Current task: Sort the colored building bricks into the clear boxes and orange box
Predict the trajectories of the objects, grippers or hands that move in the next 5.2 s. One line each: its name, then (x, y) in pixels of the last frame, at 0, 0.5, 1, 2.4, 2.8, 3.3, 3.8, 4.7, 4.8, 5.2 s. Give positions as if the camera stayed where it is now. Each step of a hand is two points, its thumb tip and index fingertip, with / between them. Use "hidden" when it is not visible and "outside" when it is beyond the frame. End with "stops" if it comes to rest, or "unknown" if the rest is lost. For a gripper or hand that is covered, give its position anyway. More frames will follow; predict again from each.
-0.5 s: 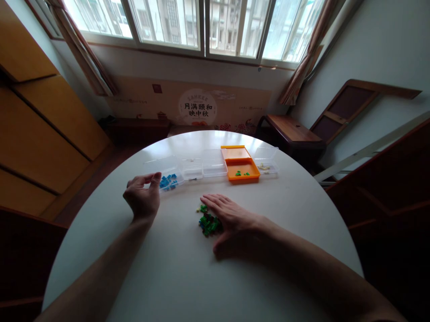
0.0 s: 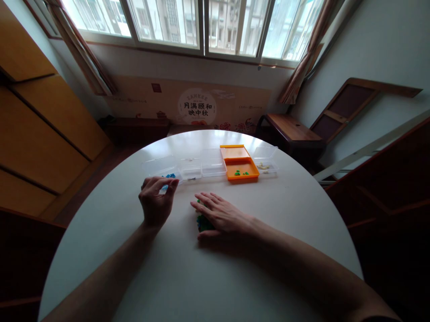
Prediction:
pile of mixed green, brown and yellow bricks: (204, 222) (200, 217) (205, 213) (210, 212) (210, 212) (210, 212) (209, 211) (212, 213) stops
small blue brick: hidden hidden hidden (205, 205) (204, 205) (168, 179) hidden hidden hidden hidden
left hand: (177, 181)/(174, 183) (179, 183)/(177, 186) (188, 192)/(187, 193) (201, 206)/(202, 209) (202, 205)/(202, 207) (165, 176)/(162, 178) (172, 179)/(170, 181) (200, 199)/(199, 197) (203, 203)/(203, 200) (202, 204)/(206, 204)
right hand: (198, 241)/(192, 205) (199, 234)/(189, 221) (209, 213)/(202, 210) (206, 209)/(206, 211) (206, 209)/(206, 208) (216, 204)/(213, 205) (215, 213)/(211, 213) (212, 202)/(211, 203) (211, 200)/(210, 201) (206, 202)/(207, 204)

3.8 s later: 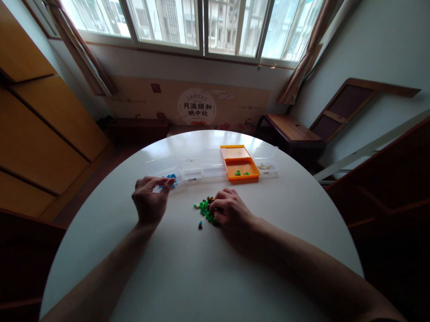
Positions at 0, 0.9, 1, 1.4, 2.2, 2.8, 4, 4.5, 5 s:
small blue brick: (200, 224) (200, 224) (200, 224) (200, 224) (200, 224) hidden (199, 201) hidden hidden
left hand: (171, 179)/(169, 181) (199, 199)/(198, 197) (202, 203)/(203, 200) (202, 205)/(206, 204) (161, 176)/(160, 172) (171, 179)/(171, 178) (199, 202)/(201, 203) (165, 175)/(162, 179) (173, 179)/(171, 183)
right hand: (215, 213)/(211, 213) (212, 202)/(210, 203) (211, 201)/(209, 201) (206, 202)/(206, 204) (206, 240)/(199, 204) (204, 223)/(203, 224) (206, 204)/(208, 202) (211, 208)/(208, 207) (206, 222)/(203, 221)

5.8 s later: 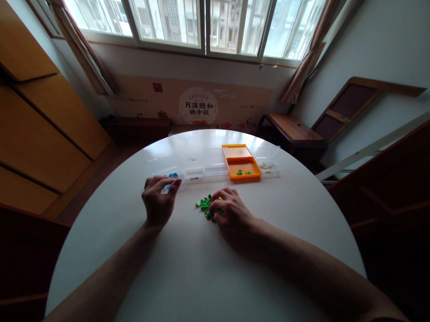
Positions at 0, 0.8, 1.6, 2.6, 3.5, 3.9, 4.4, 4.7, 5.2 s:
small blue brick: hidden hidden hidden hidden (207, 200) (174, 181) hidden hidden hidden
left hand: (180, 180)/(177, 184) (182, 182)/(179, 184) (183, 183)/(179, 185) (189, 187)/(185, 188) (205, 203)/(207, 204) (174, 179)/(172, 179) (173, 177)/(173, 177) (181, 180)/(180, 179) (188, 188)/(187, 187)
right hand: (214, 214)/(210, 214) (215, 213)/(210, 214) (216, 214)/(210, 214) (211, 210)/(209, 211) (208, 200)/(207, 204) (223, 246)/(206, 197) (209, 243)/(199, 198) (203, 232)/(191, 212) (210, 231)/(203, 199)

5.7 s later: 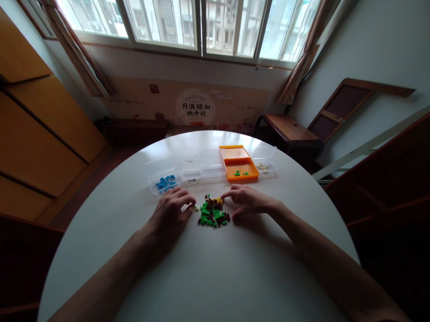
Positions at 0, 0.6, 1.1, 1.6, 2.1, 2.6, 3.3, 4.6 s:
small dark brown brick: hidden hidden hidden hidden hidden hidden (206, 204) (219, 172)
left hand: (192, 204)/(194, 208) (195, 204)/(196, 206) (197, 204)/(202, 202) (197, 202)/(201, 202) (197, 204)/(200, 204) (205, 207)/(205, 207) (204, 203)/(203, 205) (195, 205)/(198, 207)
right hand: (231, 221)/(221, 201) (207, 223)/(201, 196) (216, 225)/(209, 195) (216, 219)/(209, 199) (208, 209)/(205, 210) (210, 205)/(209, 206) (208, 206)/(207, 205) (220, 176)/(219, 176)

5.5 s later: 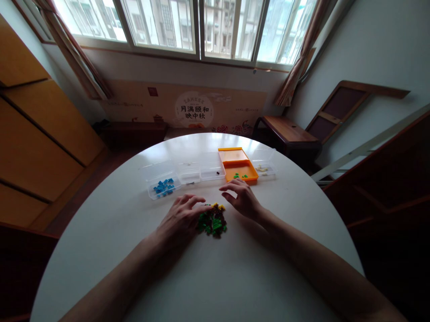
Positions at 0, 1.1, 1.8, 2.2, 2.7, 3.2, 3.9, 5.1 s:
small dark brown brick: hidden (208, 207) (211, 195) (210, 190) (210, 175) stops
left hand: (197, 214)/(212, 210) (203, 210)/(204, 210) (200, 209)/(197, 210) (195, 206)/(193, 209) (192, 207)/(190, 210) (192, 208)/(198, 205) (197, 212)/(201, 212) (201, 211)/(203, 211)
right hand: (223, 193)/(220, 192) (212, 209)/(209, 209) (214, 196)/(212, 198) (215, 190)/(210, 185) (211, 177)/(210, 178) (221, 187)/(214, 185) (214, 213)/(205, 212) (215, 208)/(209, 208)

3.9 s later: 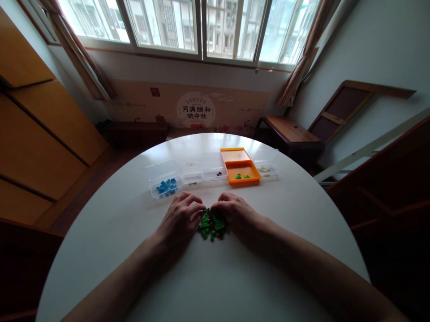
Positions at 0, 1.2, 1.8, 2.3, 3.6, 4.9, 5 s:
small dark brown brick: hidden (217, 209) (209, 210) (220, 187) hidden hidden hidden
left hand: (202, 212)/(205, 212) (206, 211)/(208, 211) (208, 213)/(208, 213) (204, 211)/(202, 212) (192, 210)/(197, 212) (202, 213)/(204, 214) (203, 212)/(205, 212)
right hand: (218, 213)/(210, 212) (220, 209)/(213, 208) (211, 214)/(207, 212) (222, 188)/(219, 188) (221, 208)/(214, 208) (219, 208)/(218, 210) (218, 205)/(217, 209)

